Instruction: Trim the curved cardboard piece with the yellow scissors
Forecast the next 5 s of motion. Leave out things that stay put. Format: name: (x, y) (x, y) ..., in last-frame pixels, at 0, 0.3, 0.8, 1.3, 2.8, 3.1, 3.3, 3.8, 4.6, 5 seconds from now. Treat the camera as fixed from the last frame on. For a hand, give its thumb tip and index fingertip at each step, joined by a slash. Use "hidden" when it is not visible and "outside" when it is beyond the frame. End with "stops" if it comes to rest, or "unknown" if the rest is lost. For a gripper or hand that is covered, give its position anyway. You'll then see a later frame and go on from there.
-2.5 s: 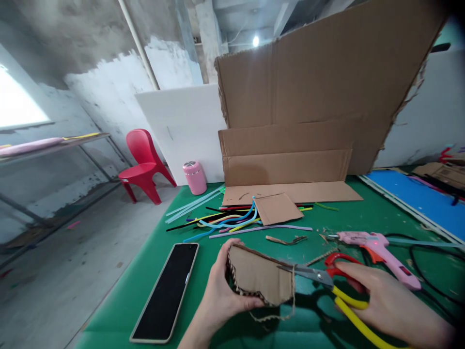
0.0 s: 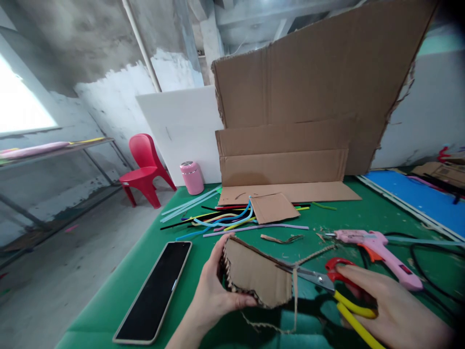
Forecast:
curved cardboard piece: (259, 274) (258, 274) (258, 275) (257, 274) (258, 276) (258, 275) (258, 275) (265, 283) stops
left hand: (255, 306)/(232, 236) (255, 306)/(233, 238) (254, 302)/(231, 238) (253, 301)/(230, 237) (251, 298)/(234, 237) (251, 298)/(234, 237) (254, 299)/(234, 237) (261, 313)/(238, 240) stops
right hand: (338, 307)/(332, 279) (338, 313)/(330, 272) (337, 311)/(334, 269) (335, 310)/(330, 270) unknown

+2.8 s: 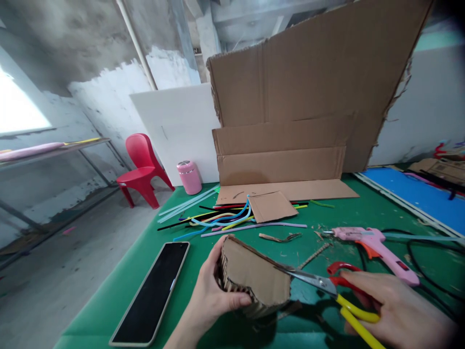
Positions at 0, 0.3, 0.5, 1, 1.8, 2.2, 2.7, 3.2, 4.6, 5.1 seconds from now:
curved cardboard piece: (255, 275) (255, 275) (255, 275) (262, 282) (264, 283) (263, 282) (268, 287) stops
left hand: (248, 298)/(232, 236) (248, 299)/(232, 237) (251, 300)/(231, 237) (258, 314)/(236, 240) (258, 317)/(235, 241) (257, 315)/(234, 241) (269, 327)/(242, 242) stops

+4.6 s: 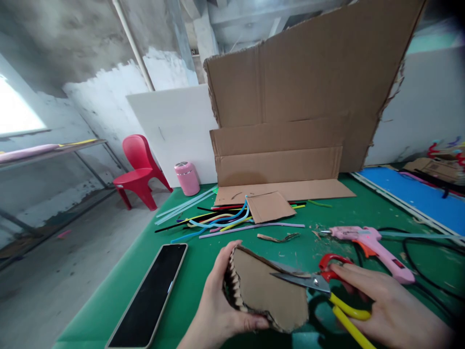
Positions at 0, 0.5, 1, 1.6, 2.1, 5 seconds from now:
curved cardboard piece: (269, 289) (267, 288) (265, 285) (260, 281) (257, 280) (263, 285)
yellow and red scissors: (333, 291) (333, 290) (330, 287) (324, 286) stops
left hand: (268, 328)/(240, 244) (265, 327)/(237, 244) (265, 335)/(236, 240) (248, 277)/(230, 239) (244, 274)/(228, 237) (253, 292)/(231, 241)

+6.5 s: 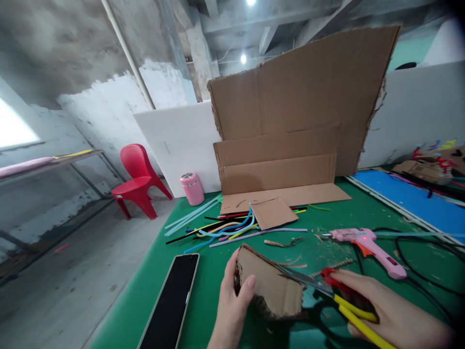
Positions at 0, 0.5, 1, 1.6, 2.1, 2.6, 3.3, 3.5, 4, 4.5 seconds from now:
left hand: (251, 271)/(242, 249) (259, 275)/(245, 249) (260, 279)/(244, 251) (260, 282)/(243, 252) (260, 281)/(243, 252) (259, 283)/(243, 253) (263, 285)/(244, 253) (262, 285)/(244, 254) (260, 281)/(244, 251) (258, 281)/(243, 253)
right hand: (345, 320)/(325, 281) (344, 329)/(330, 293) (345, 333)/(328, 287) (339, 331)/(334, 293) (336, 327)/(336, 300) (336, 320)/(336, 299) (330, 314)/(325, 280) (332, 312)/(324, 279) (327, 313)/(329, 288) (327, 318)/(333, 290)

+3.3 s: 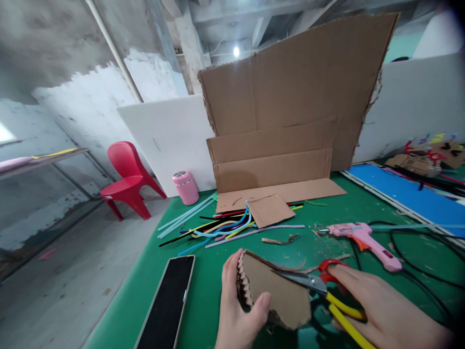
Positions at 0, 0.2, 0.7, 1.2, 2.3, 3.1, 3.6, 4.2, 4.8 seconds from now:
right hand: (329, 311)/(324, 277) (332, 309)/(323, 275) (327, 311)/(328, 285) (328, 316)/(333, 287) (328, 308)/(331, 284) (321, 309)/(333, 293) (324, 317)/(326, 286) (324, 314)/(326, 280) (318, 313)/(331, 294)

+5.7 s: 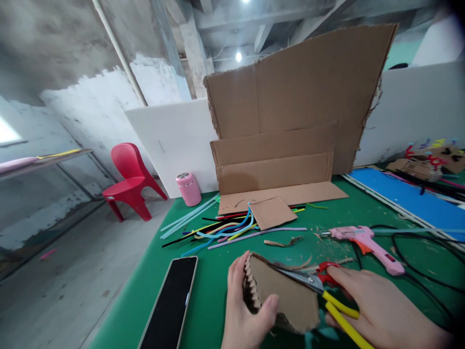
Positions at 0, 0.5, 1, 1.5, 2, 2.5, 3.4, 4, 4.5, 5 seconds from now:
curved cardboard piece: (282, 296) (282, 296) (281, 295) (282, 294) (281, 294) (281, 293) (280, 292) (285, 305) (281, 301) (281, 297)
yellow and red scissors: (325, 290) (324, 291) (323, 291) (323, 287) (320, 285) (320, 285) (319, 282) (326, 277) (323, 280) (327, 284)
left hand: (268, 291)/(248, 256) (266, 291)/(249, 257) (265, 289)/(248, 257) (268, 289)/(249, 257) (268, 286)/(250, 257) (268, 285)/(251, 257) (264, 281)/(249, 257) (256, 287)/(258, 260) (254, 282)/(254, 256) (258, 283)/(251, 257)
right hand: (327, 307)/(325, 280) (319, 305)/(326, 287) (324, 309)/(330, 297) (321, 303)/(324, 276) (326, 293)/(321, 273) (329, 293)/(324, 279) (325, 294)/(328, 287) (334, 295)/(343, 295) (330, 296)/(321, 278) (334, 299)/(321, 270)

